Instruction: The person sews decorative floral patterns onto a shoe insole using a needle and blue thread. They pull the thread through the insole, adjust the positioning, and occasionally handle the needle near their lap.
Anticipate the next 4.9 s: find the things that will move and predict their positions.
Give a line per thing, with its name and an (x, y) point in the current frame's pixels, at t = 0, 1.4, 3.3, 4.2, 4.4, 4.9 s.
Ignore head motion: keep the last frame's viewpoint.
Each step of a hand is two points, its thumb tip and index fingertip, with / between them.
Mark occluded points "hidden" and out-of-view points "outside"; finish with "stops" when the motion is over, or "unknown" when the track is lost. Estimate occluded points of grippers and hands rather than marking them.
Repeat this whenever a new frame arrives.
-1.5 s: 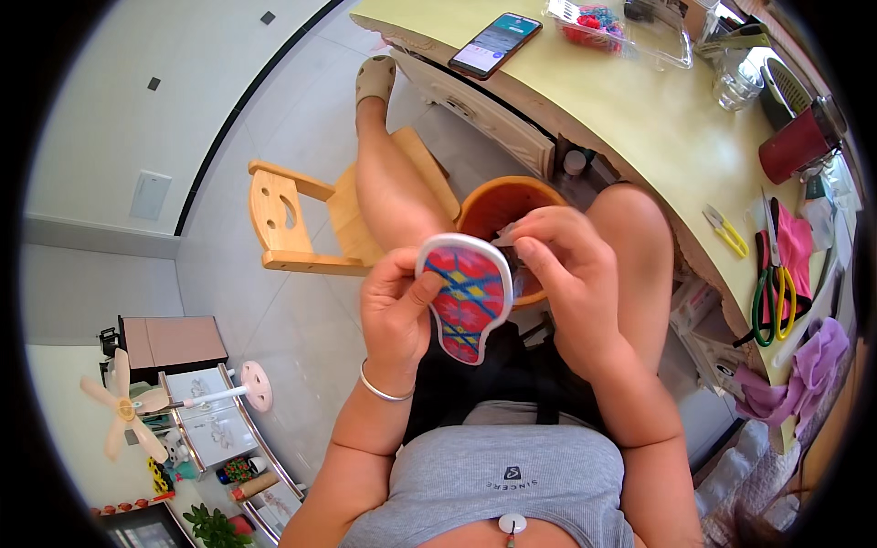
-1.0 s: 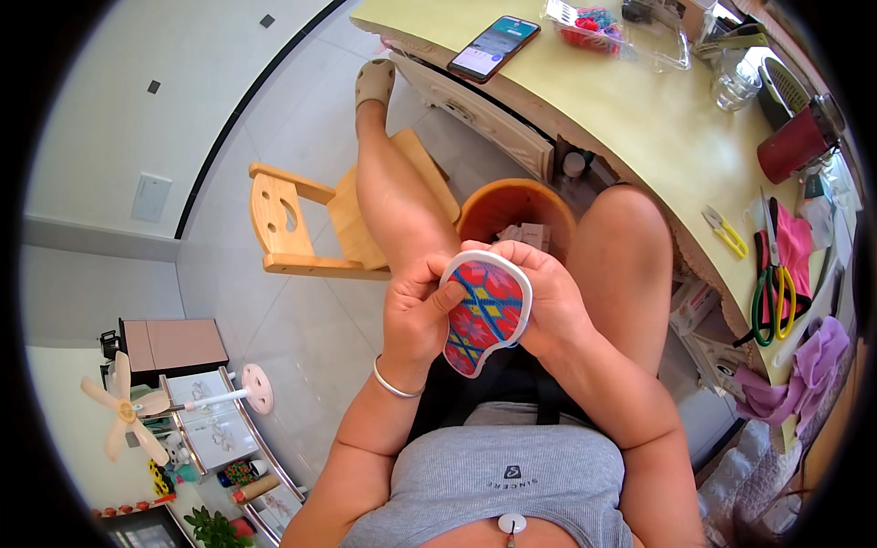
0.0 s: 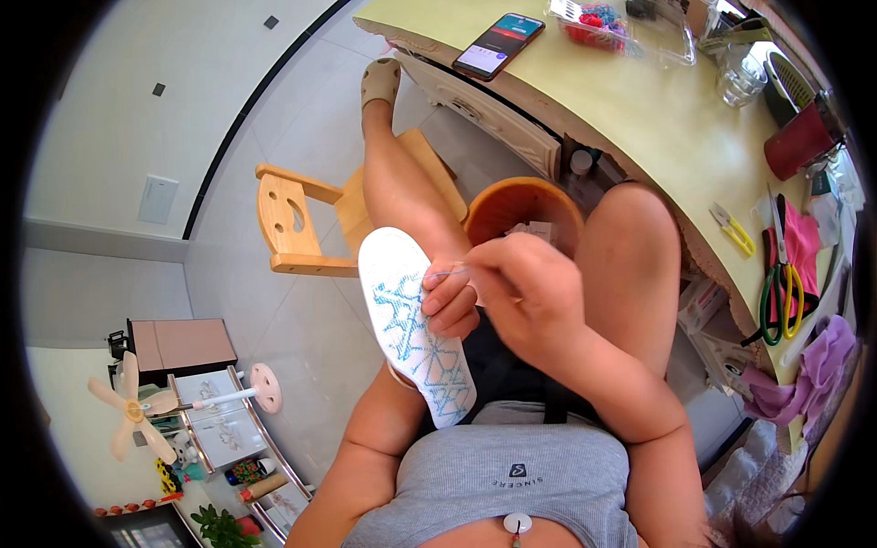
floral embroidered insole: (412, 325) (454, 313) (470, 311) (471, 310) (476, 313) (475, 295)
needle with blue thread: (455, 267) (463, 276) (479, 261) (480, 267) (473, 277) (505, 242)
left hand: (416, 273)/(422, 287) (433, 276)/(458, 272) (450, 272)/(440, 283) (459, 280)/(447, 288) (464, 284)/(453, 294) (446, 279)/(441, 266)
right hand: (482, 265)/(476, 260) (470, 274)/(472, 267) (496, 272)/(493, 261) (495, 288)/(491, 267) (489, 292)/(490, 275) (521, 243)/(513, 238)

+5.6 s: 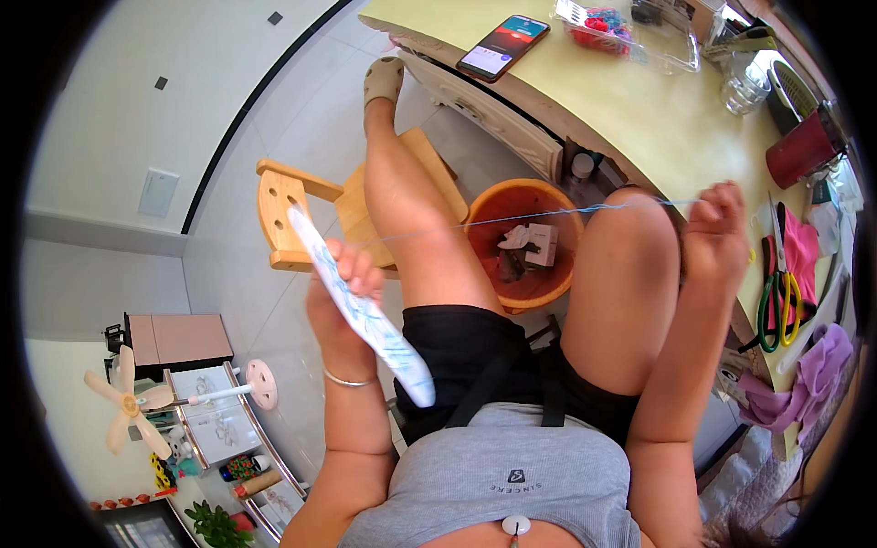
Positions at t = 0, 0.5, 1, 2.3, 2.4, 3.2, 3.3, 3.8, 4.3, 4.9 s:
floral embroidered insole: (362, 312) (395, 323) (407, 325) (476, 314) (477, 314) (474, 314) (476, 314) (468, 313) (476, 318) (475, 324)
needle with blue thread: (596, 207) (530, 252) (434, 281) hidden hidden (473, 278) (472, 270) (503, 268) (486, 279) (474, 279)
left hand: (335, 261)/(348, 256) (400, 265)/(407, 277) (418, 269)/(423, 283) (458, 272)/(453, 273) (459, 273)/(454, 273) (458, 278)/(449, 286) (461, 281)/(452, 289) (451, 278)/(440, 286) (459, 287)/(449, 295) (463, 288)/(452, 295)
right hand: (720, 190)/(718, 182) (586, 216)/(580, 209) (457, 287)/(456, 281) (488, 266)/(476, 246) (489, 266)/(477, 246) (475, 281)/(484, 271) (477, 278)/(486, 270) (502, 273)/(505, 265) (492, 284)/(498, 279) (484, 281)/(488, 273)

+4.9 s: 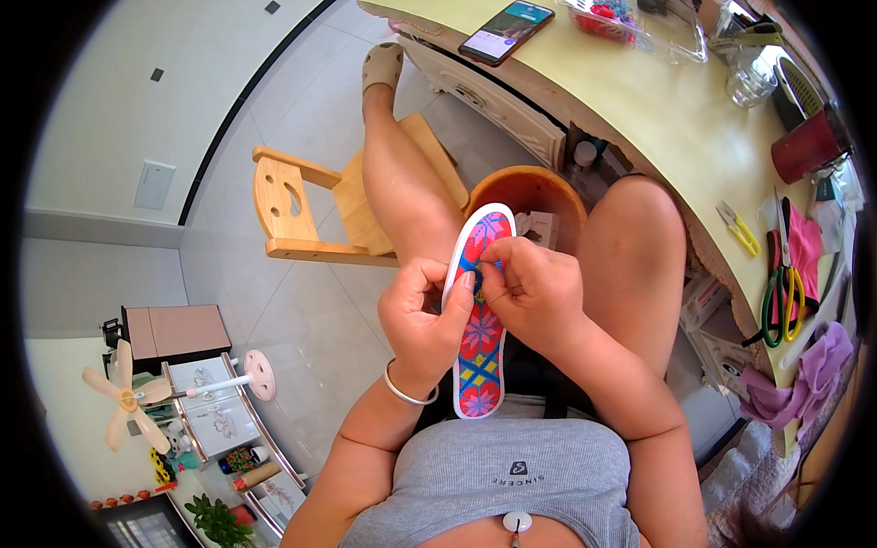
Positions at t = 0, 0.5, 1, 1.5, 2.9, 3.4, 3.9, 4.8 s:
floral embroidered insole: (480, 312) (491, 314) (485, 309) (476, 307) (450, 307) stops
needle with blue thread: (480, 266) (496, 262) (498, 253) (511, 247) (460, 243) (459, 254) (460, 254) (437, 259)
left hand: (467, 275)/(456, 282) (481, 271)/(470, 280) (471, 266)/(460, 274) (463, 268)/(451, 272) (430, 268)/(427, 243) (430, 268)/(429, 255) (434, 266)/(429, 259) (430, 260)/(426, 256)
right hand: (489, 268)/(495, 259) (500, 265)/(507, 261) (502, 252)/(503, 257) (512, 249)/(511, 245) (467, 239)/(474, 250) (447, 257)/(462, 263) (449, 255)/(461, 262) (458, 271)/(467, 280)

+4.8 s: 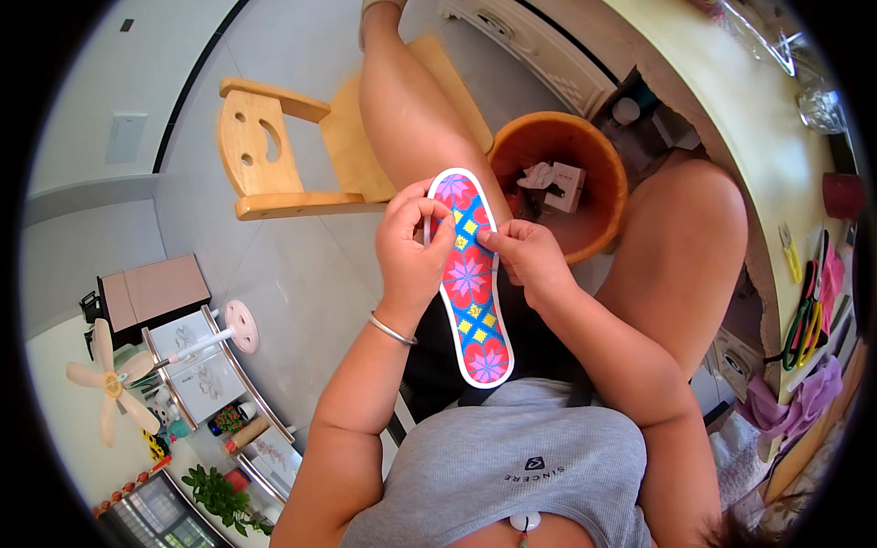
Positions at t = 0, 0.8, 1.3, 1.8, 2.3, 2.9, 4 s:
floral embroidered insole: (470, 278) (703, 331) stops
needle with blue thread: (459, 219) (718, 276) (712, 277) stops
left hand: (449, 220)/(445, 215) (712, 279)/(713, 268) (702, 280)/(707, 267) stops
right hand: (482, 233)/(491, 245) (724, 311)/(730, 308) (709, 284)/(721, 280) (714, 278)/(721, 277) (711, 281)/(721, 279) stops

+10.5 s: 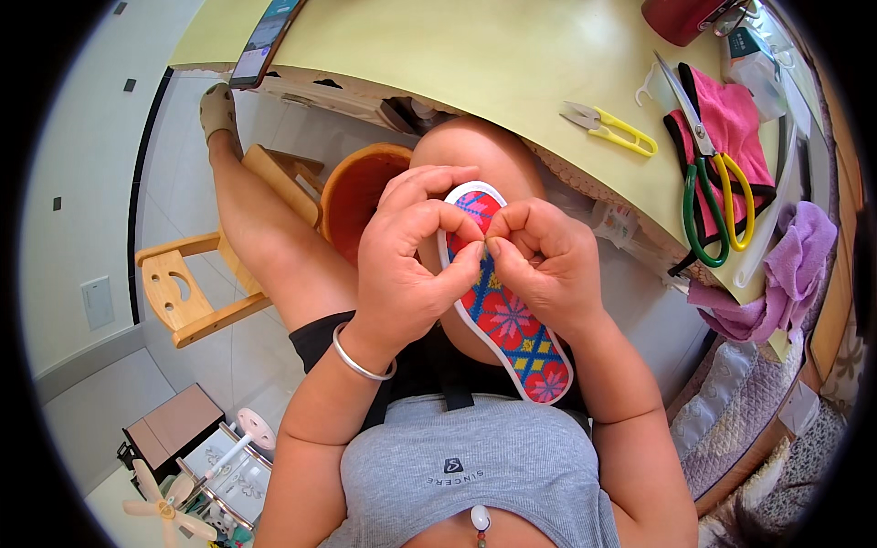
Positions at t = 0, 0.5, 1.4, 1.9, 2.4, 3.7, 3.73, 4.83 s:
floral embroidered insole: (502, 299) (497, 306) (493, 299) (501, 294) (503, 297) (286, 324) (289, 329) (312, 333)
needle with blue thread: (485, 241) (484, 247) (488, 247) (500, 240) (504, 238) (546, 196) (543, 202) (321, 257)
left hand: (467, 248)/(470, 238) (464, 248)/(464, 241) (465, 248)/(464, 239) (464, 246)/(462, 232) (488, 246)/(480, 220) (247, 295)/(251, 275) (251, 299)/(254, 279) (273, 303)/(288, 291)
right hand: (492, 245)/(499, 242) (492, 260)/(500, 248) (499, 255)/(507, 252) (512, 242)/(519, 239) (515, 238)/(521, 235) (735, 173)/(722, 141) (713, 162)/(698, 131) (317, 264)/(315, 261)

